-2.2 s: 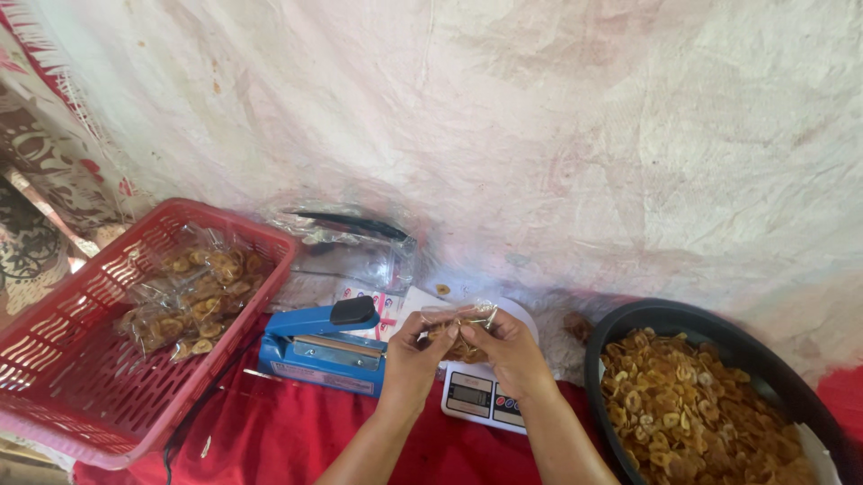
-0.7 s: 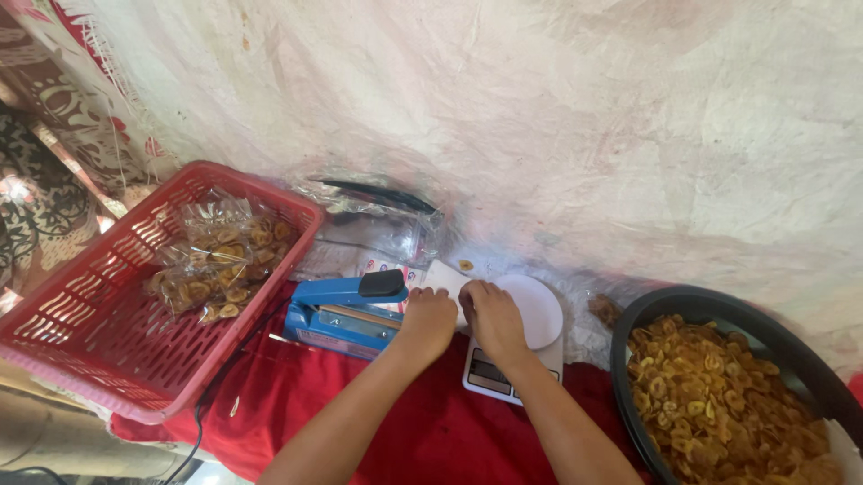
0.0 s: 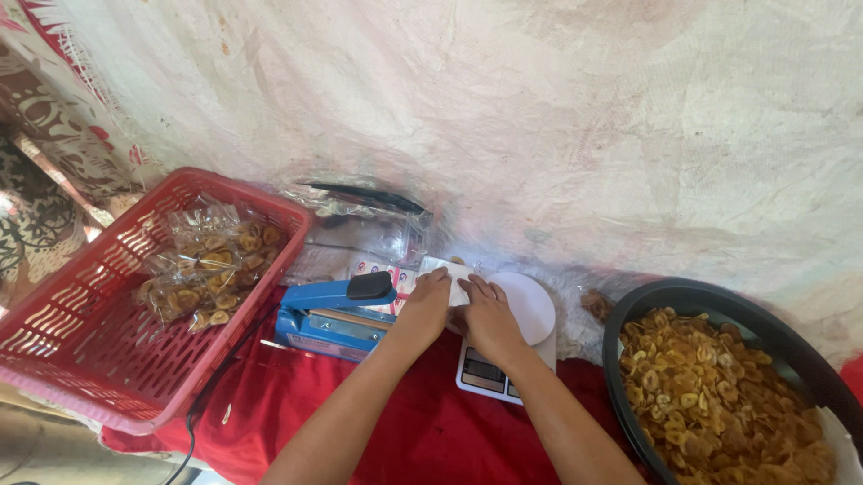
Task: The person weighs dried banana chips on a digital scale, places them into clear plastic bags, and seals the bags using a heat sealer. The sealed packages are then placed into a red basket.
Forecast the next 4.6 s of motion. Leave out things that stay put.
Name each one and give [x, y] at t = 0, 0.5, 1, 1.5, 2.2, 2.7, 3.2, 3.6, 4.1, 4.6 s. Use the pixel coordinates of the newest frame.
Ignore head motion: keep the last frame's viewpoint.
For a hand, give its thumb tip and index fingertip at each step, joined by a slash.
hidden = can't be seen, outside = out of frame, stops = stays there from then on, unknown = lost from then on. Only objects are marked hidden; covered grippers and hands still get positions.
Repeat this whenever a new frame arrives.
small clear plastic bag: hidden [462, 299] [519, 300] [528, 337] [563, 328] [591, 342] [591, 332] [597, 333] [598, 341] [611, 352]
left hand: [443, 306]/[448, 285] [444, 314]/[447, 300] [491, 296]/[496, 297] [524, 342]/[511, 341] [549, 329]/[561, 320] [574, 330]/[574, 315] [576, 331]/[589, 326] [578, 324]/[593, 307] [585, 337]/[600, 319] [598, 345]/[612, 322]
right hand: [456, 326]/[453, 316] [487, 293]/[480, 291] [568, 281]/[564, 273] [539, 331]/[545, 322] [687, 368]/[685, 349] [647, 342]/[633, 332] [681, 324]/[676, 313] [710, 377]/[706, 363] [680, 424]/[675, 414] [645, 355]/[647, 346]

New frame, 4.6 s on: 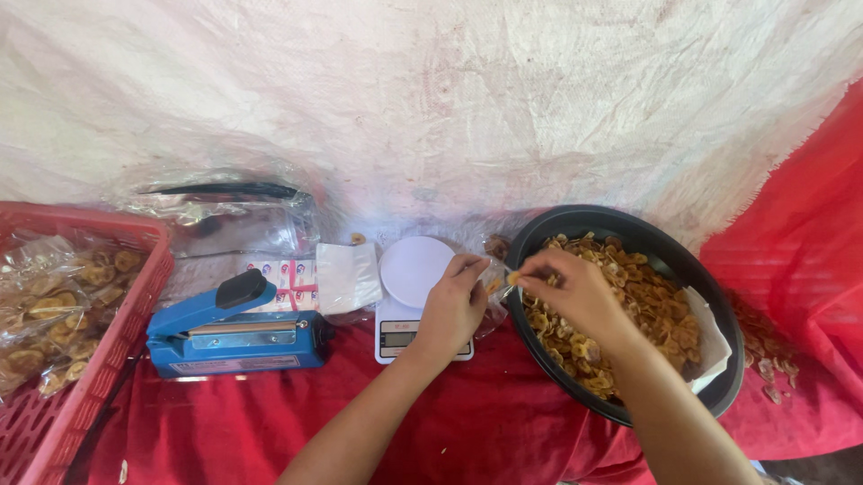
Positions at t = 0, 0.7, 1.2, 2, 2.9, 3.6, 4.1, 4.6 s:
small clear plastic bag: [492, 290] [483, 281] [479, 282] [476, 284] [467, 283] [476, 289] [476, 270] [477, 274]
left hand: [480, 287]/[487, 261] [471, 287]/[476, 254] [465, 292]/[470, 262] [463, 294]/[466, 262] [454, 290]/[458, 258] [467, 293]/[472, 259] [464, 271]/[467, 237] [467, 284]/[471, 247]
right hand: [521, 284]/[523, 274] [554, 300]/[558, 294] [550, 276]/[541, 269] [562, 282]/[545, 278] [563, 295]/[556, 284] [484, 278]/[482, 271] [549, 239]/[557, 232] [576, 254]/[566, 250]

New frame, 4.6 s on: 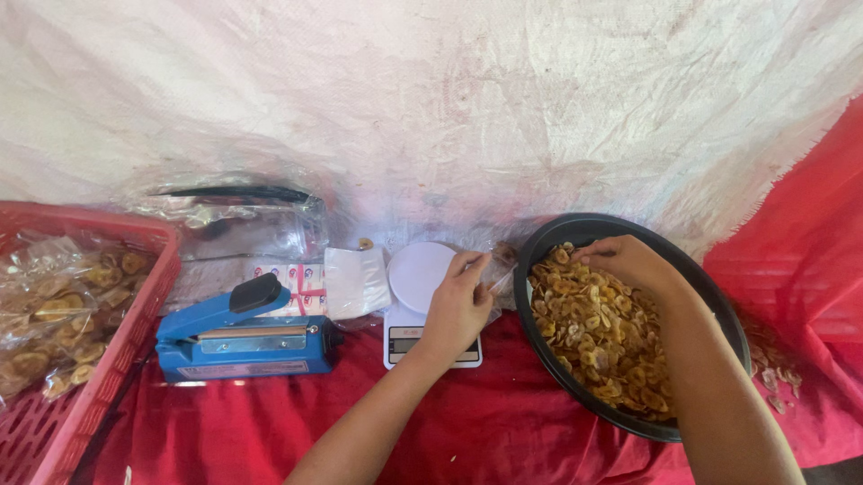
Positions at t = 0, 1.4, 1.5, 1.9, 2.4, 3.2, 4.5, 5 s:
right hand: [588, 265]/[577, 261] [540, 253]/[537, 243] [568, 272]/[562, 267] [579, 274]/[577, 268] [558, 257]/[560, 253] [572, 273]/[573, 269] [579, 305]/[578, 302] [544, 246]/[544, 239]

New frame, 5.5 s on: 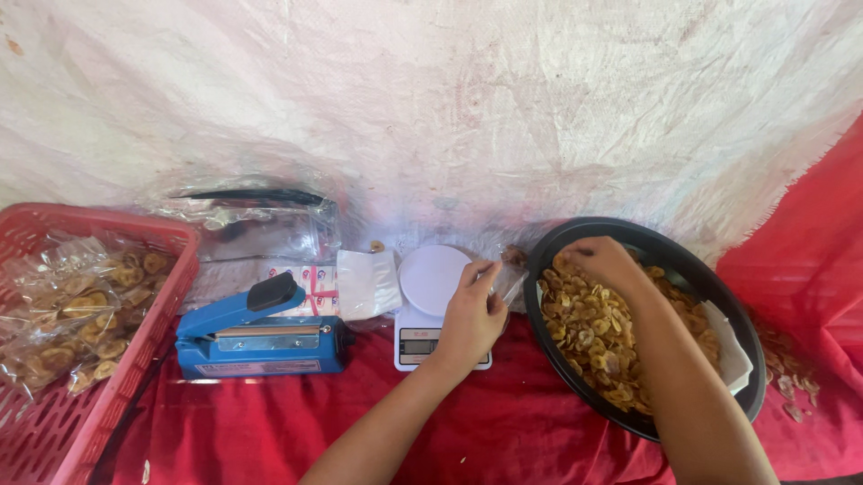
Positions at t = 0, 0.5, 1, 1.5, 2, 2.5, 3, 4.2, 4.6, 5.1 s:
small clear plastic bag: [506, 287] [505, 290] [502, 292] [505, 293] [476, 272] [497, 277] [480, 278] [518, 289] [524, 294] [521, 298]
left hand: [496, 299]/[499, 264] [500, 289]/[499, 255] [499, 288]/[501, 260] [501, 292]/[503, 259] [473, 271]/[474, 244] [489, 277]/[492, 246] [476, 281]/[478, 248] [510, 297]/[513, 264] [517, 303]/[519, 271] [512, 306]/[518, 273]
right hand: [567, 255]/[564, 255] [513, 258]/[510, 251] [506, 274]/[505, 254] [519, 269]/[511, 252] [606, 233]/[599, 222] [589, 313]/[584, 295] [593, 297]/[594, 285] [580, 302]/[580, 297] [553, 281]/[553, 276] [580, 289]/[582, 283]

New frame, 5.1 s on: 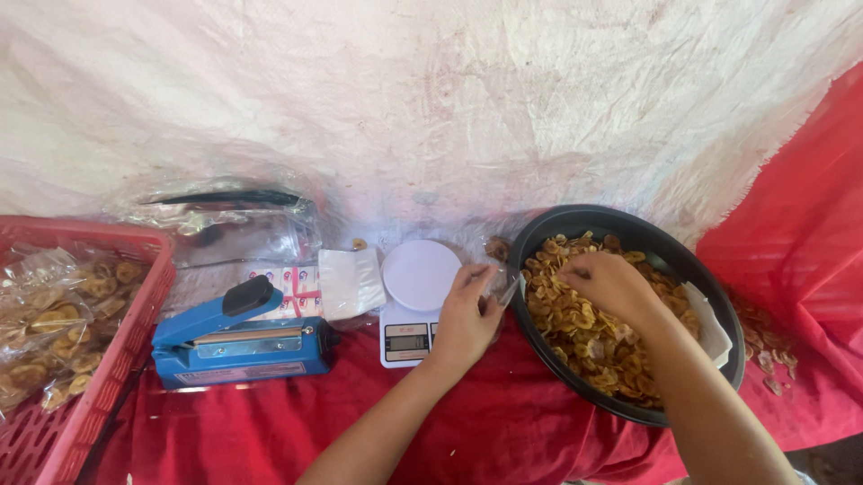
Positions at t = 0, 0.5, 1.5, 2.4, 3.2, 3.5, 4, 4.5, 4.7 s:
small clear plastic bag: [500, 291] [487, 282] [483, 282] [493, 291] [493, 294] [492, 296] [506, 302] [485, 285] [489, 288]
left hand: [492, 299]/[496, 266] [483, 289]/[483, 256] [478, 291]/[477, 257] [488, 297]/[488, 262] [487, 303]/[488, 268] [487, 306]/[488, 272] [500, 311]/[504, 277] [481, 296]/[480, 263] [485, 297]/[483, 266]
right hand: [560, 278]/[563, 272] [547, 284]/[539, 276] [572, 298]/[577, 296] [570, 275]/[570, 273] [593, 292]/[588, 288] [592, 308]/[593, 299] [546, 280]/[540, 271] [571, 322]/[583, 277] [562, 322]/[561, 283]

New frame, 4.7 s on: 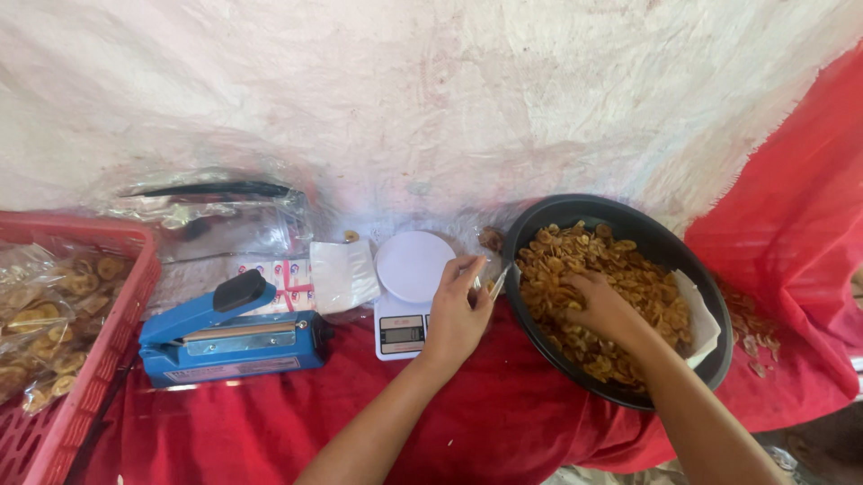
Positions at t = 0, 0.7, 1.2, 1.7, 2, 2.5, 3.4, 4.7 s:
small clear plastic bag: [491, 280] [488, 281] [501, 289] [502, 290] [497, 287] [503, 294] [496, 289] [496, 288]
left hand: [487, 290]/[485, 259] [481, 290]/[480, 257] [494, 299]/[496, 268] [500, 299]/[499, 266] [492, 296]/[491, 263] [497, 304]/[498, 270] [492, 297]/[491, 266] [492, 293]/[489, 260]
right hand: [562, 314]/[561, 276] [576, 274]/[570, 267] [569, 263]/[561, 244] [533, 256]/[527, 244] [556, 290]/[558, 285] [570, 266]/[569, 258] [551, 255]/[553, 249] [548, 277]/[549, 272]

